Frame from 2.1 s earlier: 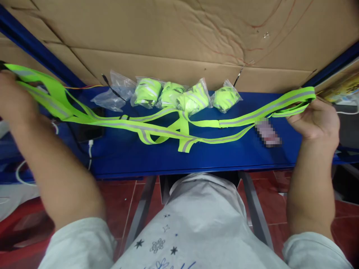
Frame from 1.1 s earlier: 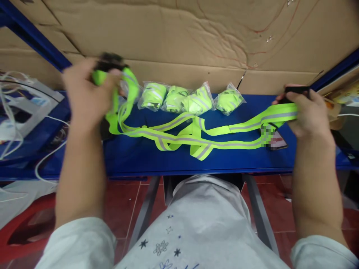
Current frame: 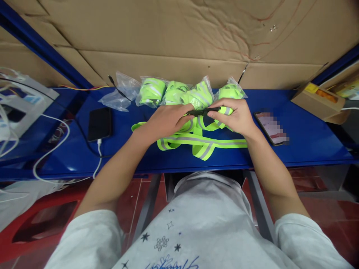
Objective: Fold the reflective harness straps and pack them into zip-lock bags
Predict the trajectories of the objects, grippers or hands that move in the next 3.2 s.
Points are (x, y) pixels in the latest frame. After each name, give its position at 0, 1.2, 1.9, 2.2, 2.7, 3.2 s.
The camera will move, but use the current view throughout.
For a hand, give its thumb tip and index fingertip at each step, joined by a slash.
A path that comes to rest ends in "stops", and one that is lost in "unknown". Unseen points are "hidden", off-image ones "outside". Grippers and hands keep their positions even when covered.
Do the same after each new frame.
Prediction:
left hand: (192, 117)/(191, 113) (196, 121)/(203, 111) (190, 109)/(192, 98) (191, 112)/(195, 115) (194, 119)/(204, 119) (187, 110)/(194, 109)
right hand: (207, 115)/(207, 112) (208, 99)/(201, 110) (219, 91)/(215, 98) (214, 98)/(211, 104) (209, 99)/(202, 105) (216, 111)/(211, 102)

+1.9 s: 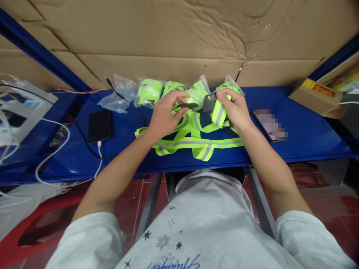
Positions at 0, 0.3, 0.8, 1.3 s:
left hand: (187, 109)/(188, 97) (188, 111)/(192, 114) (192, 118)/(202, 118) (184, 110)/(191, 108)
right hand: (215, 89)/(211, 97) (211, 96)/(208, 103) (205, 98)/(200, 104) (213, 109)/(207, 100)

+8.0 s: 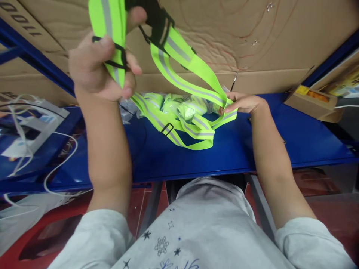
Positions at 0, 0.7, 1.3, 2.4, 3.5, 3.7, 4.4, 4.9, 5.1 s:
neon green reflective harness: (177, 112) (187, 87) (185, 103) (191, 106) (193, 106) (193, 107) (196, 105) (197, 110) (198, 103)
left hand: (94, 38)/(135, 15) (181, 67)/(198, 68) (182, 79)/(189, 70) (179, 62)/(183, 61) (197, 74)/(188, 72) (200, 75)/(189, 72) (199, 75)/(196, 67) (207, 94)/(201, 68) (208, 94)/(206, 89)
right hand: (225, 116)/(218, 108) (198, 118)/(198, 72) (192, 74)/(189, 76) (195, 51)/(194, 61) (188, 57)/(192, 66) (185, 61)/(187, 65) (187, 56)/(204, 61) (196, 75)/(196, 72) (198, 65)/(199, 60)

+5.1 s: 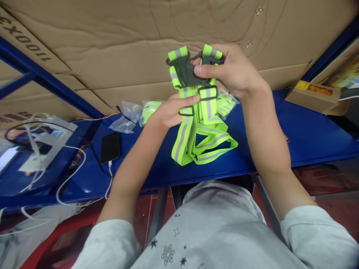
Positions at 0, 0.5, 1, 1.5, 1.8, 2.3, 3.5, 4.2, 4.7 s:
neon green reflective harness: (196, 108) (195, 106) (185, 94) (184, 108) (187, 108) (191, 100) (186, 96) (185, 89) (174, 86)
left hand: (205, 99)/(204, 94) (200, 97)/(202, 93) (197, 105)/(203, 97) (181, 75)/(192, 79) (192, 90)/(192, 89) (197, 96)/(204, 97) (189, 101)/(201, 93) (182, 77)/(201, 82) (173, 73)/(180, 74)
right hand: (192, 74)/(194, 69) (194, 71)/(176, 55) (197, 64)/(169, 50) (189, 86)/(181, 66) (185, 91)/(186, 87) (189, 84)/(189, 75) (187, 81)/(188, 82) (195, 74)/(180, 57) (191, 85)/(182, 59)

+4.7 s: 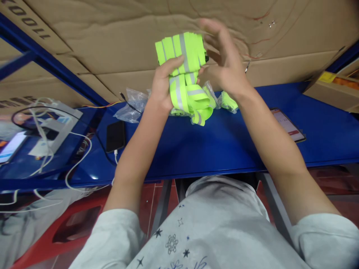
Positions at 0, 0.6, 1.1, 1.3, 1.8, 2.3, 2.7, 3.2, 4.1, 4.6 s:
neon green reflective harness: (184, 71) (178, 96) (175, 100) (172, 98) (174, 99) (171, 102) (172, 101) (173, 102) (184, 100) (208, 104)
left hand: (184, 54)/(191, 56) (169, 80)/(175, 81) (164, 85)/(170, 86) (161, 82)/(166, 82) (165, 83)/(173, 84) unknown
right hand: (204, 70)/(195, 37) (195, 116)/(204, 109) (203, 119)/(202, 109) (201, 122)/(201, 110) (203, 111)/(203, 109) (199, 125)/(200, 123) (193, 132)/(191, 122) (194, 130)/(196, 124) (205, 108)/(207, 88) (211, 99)/(212, 93)

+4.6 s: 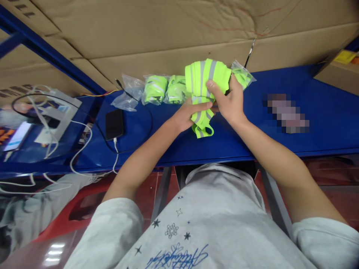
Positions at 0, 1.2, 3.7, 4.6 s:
neon green reflective harness: (205, 88) (206, 85) (237, 58) (215, 112)
clear zip-lock bag: (128, 93) (128, 93) (179, 55) (195, 117)
left hand: (215, 102)/(214, 97) (202, 94)/(210, 93) (193, 90)/(171, 16) (212, 132)/(213, 91)
right hand: (207, 82)/(210, 76) (202, 97)/(207, 74) (223, 72)/(243, 45) (224, 115)/(210, 110)

